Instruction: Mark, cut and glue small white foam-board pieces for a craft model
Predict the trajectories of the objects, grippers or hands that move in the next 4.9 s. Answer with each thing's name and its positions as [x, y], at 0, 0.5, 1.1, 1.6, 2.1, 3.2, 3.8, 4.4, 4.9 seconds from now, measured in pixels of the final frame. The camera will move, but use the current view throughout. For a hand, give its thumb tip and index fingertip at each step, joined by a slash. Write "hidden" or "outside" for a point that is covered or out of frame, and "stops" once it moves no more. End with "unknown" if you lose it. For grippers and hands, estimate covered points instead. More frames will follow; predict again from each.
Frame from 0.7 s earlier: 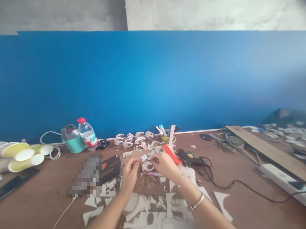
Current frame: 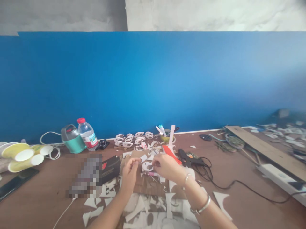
small white foam strip: [142, 159] [142, 159] [143, 160] hidden hidden [145, 165] stops
left hand: [137, 161]/[140, 161] [136, 161]/[139, 160] [138, 163]/[140, 160] [142, 171]/[148, 170] [144, 181]/[152, 183] [138, 175]/[147, 170] [137, 174]/[146, 170] [142, 172]/[148, 170] [143, 168]/[146, 171]
right hand: [158, 167]/[153, 169] [156, 166]/[150, 167] [161, 168]/[156, 170] [166, 166]/[161, 170] unknown

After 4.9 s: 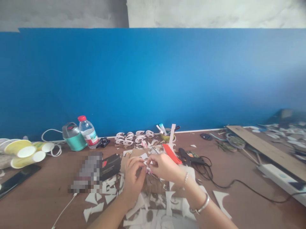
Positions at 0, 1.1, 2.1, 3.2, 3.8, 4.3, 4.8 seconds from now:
left hand: [143, 166]/[146, 169] [142, 165]/[145, 167] [141, 164]/[144, 166] [138, 163]/[140, 167] stops

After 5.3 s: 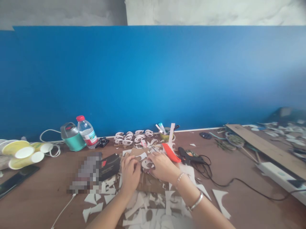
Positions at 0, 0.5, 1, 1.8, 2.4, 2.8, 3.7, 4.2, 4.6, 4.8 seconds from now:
black hot glue gun: [189, 156] [189, 156] [189, 156] [189, 156] [186, 156] [188, 155] [152, 162] stops
right hand: [149, 168]/[148, 161] [151, 168]/[149, 161] [152, 167]/[149, 162] [152, 168]/[148, 162] [191, 158]/[186, 153] [194, 156]/[188, 153] [153, 167]/[157, 168] stops

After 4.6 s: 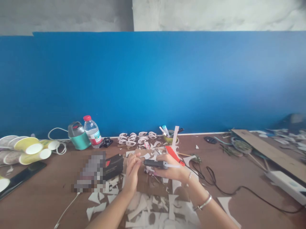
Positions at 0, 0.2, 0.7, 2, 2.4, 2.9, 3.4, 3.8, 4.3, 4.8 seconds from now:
black hot glue gun: [156, 164] [156, 164] [157, 164] [157, 164] [157, 164] [157, 164] [157, 164] [157, 165] [156, 165] [188, 152]
right hand: [157, 170]/[161, 170] [156, 170]/[160, 171] [156, 170]/[162, 171] [154, 171]/[160, 172] [156, 171]/[161, 172] [155, 172]/[162, 172] [158, 171]/[164, 171] [156, 172]/[164, 171] [155, 172]/[163, 171] [196, 160]/[187, 152]

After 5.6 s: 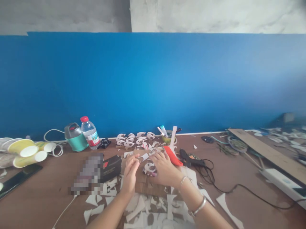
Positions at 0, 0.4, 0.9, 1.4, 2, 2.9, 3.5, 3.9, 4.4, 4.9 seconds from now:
white foam cutout with hole: [149, 167] [147, 160] stops
left hand: [138, 161]/[139, 165] [139, 160]/[140, 164] [139, 160]/[140, 161] [139, 160]/[140, 159] [139, 160]/[141, 163] [138, 160]/[140, 160] [143, 161]/[143, 163] [143, 162]/[143, 161] [140, 159]/[141, 162] [140, 160]/[140, 166]
right hand: [148, 178]/[148, 159] [150, 170]/[146, 159] [150, 166]/[146, 156] [148, 166]/[145, 157] [148, 166]/[145, 158] [150, 164]/[146, 154] [147, 167]/[145, 151] [151, 159]/[149, 150] [150, 159]/[148, 154] [149, 159]/[148, 156]

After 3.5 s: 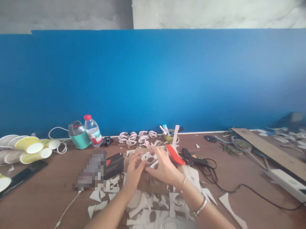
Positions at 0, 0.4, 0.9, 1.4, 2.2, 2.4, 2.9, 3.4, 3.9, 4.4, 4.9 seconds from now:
left hand: [145, 159]/[145, 162] [145, 161]/[145, 159] [142, 158]/[143, 161] [142, 158]/[143, 164] [143, 159]/[143, 164] [143, 159]/[143, 164] [143, 159]/[144, 164] [131, 157]/[136, 153] [130, 150]/[131, 149] [126, 163]/[130, 154] [135, 150]/[133, 148]
right hand: [149, 165]/[147, 149] [153, 157]/[151, 149] [153, 157]/[150, 152] [152, 158]/[150, 155] [151, 157]/[149, 157] [152, 158]/[149, 157] [152, 157]/[150, 156] [157, 158]/[153, 155] [159, 158]/[154, 156] [158, 157]/[153, 156] [153, 159]/[149, 156]

